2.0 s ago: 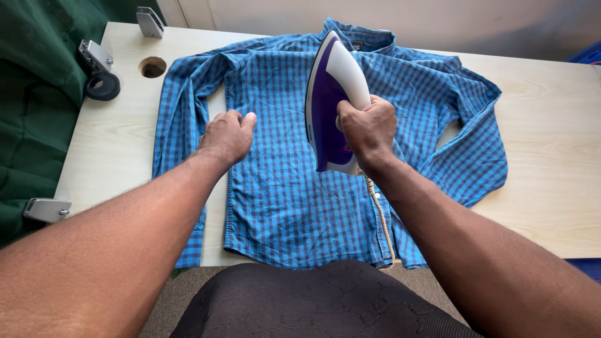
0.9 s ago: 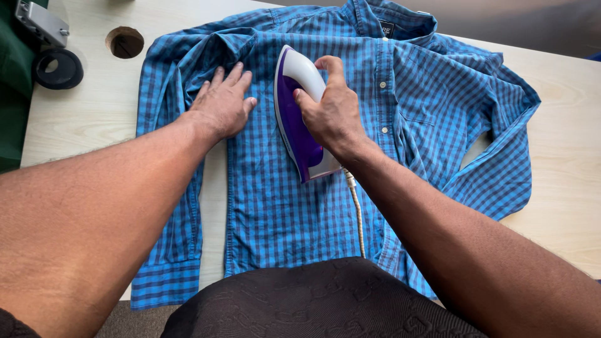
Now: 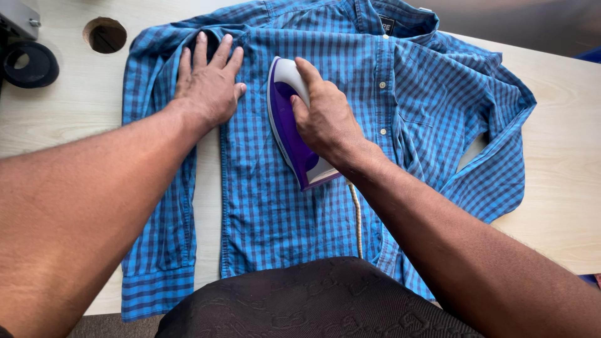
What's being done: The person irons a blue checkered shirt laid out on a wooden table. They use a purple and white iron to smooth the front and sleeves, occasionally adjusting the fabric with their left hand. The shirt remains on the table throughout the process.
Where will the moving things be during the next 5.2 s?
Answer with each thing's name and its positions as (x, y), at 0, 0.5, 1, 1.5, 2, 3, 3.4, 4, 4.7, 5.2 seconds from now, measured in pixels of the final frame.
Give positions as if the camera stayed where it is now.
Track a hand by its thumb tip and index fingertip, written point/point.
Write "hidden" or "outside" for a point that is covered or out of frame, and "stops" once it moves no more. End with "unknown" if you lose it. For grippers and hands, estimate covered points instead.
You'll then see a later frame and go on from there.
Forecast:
purple and white iron: (301, 127) (288, 111) (288, 112) (301, 107) (308, 110) (325, 101) (335, 123) (344, 125) (356, 130) (360, 117)
right hand: (295, 97)/(303, 59) (282, 77)/(285, 38) (282, 78)/(285, 41) (297, 73)/(300, 35) (305, 76)/(308, 39) (323, 68)/(329, 32) (334, 92)/(344, 55) (348, 98)/(355, 61) (361, 104)/(370, 67) (368, 93)/(382, 56)

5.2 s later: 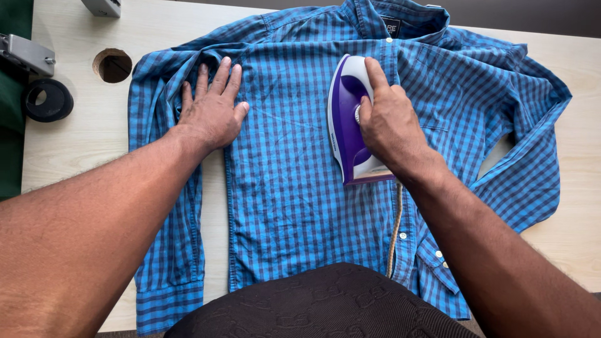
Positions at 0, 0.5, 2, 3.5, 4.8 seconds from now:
purple and white iron: (359, 122) (362, 116) (349, 129) (335, 127) (327, 134)
right hand: (364, 98)/(375, 60) (369, 89)/(379, 52) (353, 103)/(363, 67) (336, 101)/(344, 63) (328, 109)/(333, 71)

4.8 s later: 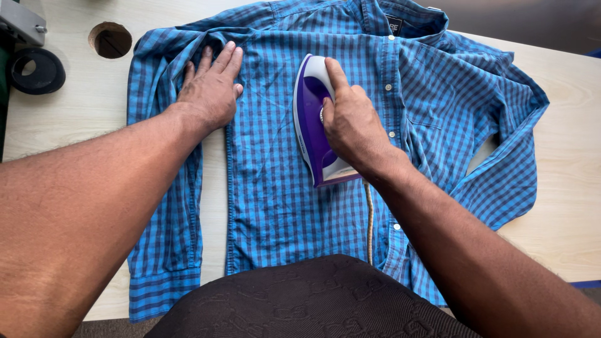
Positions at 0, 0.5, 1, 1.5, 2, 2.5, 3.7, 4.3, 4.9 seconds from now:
purple and white iron: (324, 123) (322, 103) (318, 132) (318, 116) (313, 96) (311, 103) (299, 91) (295, 110) (289, 94)
right hand: (328, 98)/(336, 59) (324, 77)/(332, 38) (319, 106)/(324, 66) (318, 89)/(324, 50) (315, 67)/(320, 28) (311, 77)/(319, 38) (297, 63)/(302, 20) (295, 86)/(298, 43) (286, 66)/(289, 24)

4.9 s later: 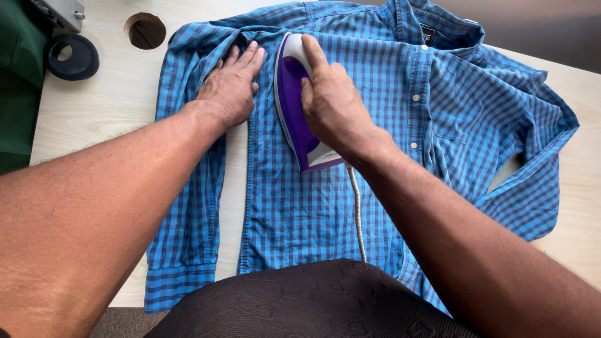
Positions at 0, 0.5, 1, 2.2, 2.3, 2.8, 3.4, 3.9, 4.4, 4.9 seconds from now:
purple and white iron: (307, 105) (304, 114) (297, 115) (290, 130) (289, 127) (290, 152) (283, 144) (279, 173) (281, 180) (282, 154)
left hand: (254, 84)/(262, 49) (254, 83)/(261, 49) (253, 80)/(261, 48) (255, 76)/(260, 42) (254, 76)/(260, 42) (254, 81)/(257, 42) (245, 108)/(238, 68) (238, 181)/(235, 146) (227, 202)/(227, 169) (226, 203)/(227, 171)
right hand: (306, 77)/(310, 36) (301, 86)/(306, 43) (295, 89)/(299, 46) (290, 104)/(293, 63) (289, 100)/(292, 58) (290, 131)/(292, 88) (281, 120)/(277, 77) (274, 150)/(268, 109) (275, 161)/(264, 123) (273, 131)/(265, 98)

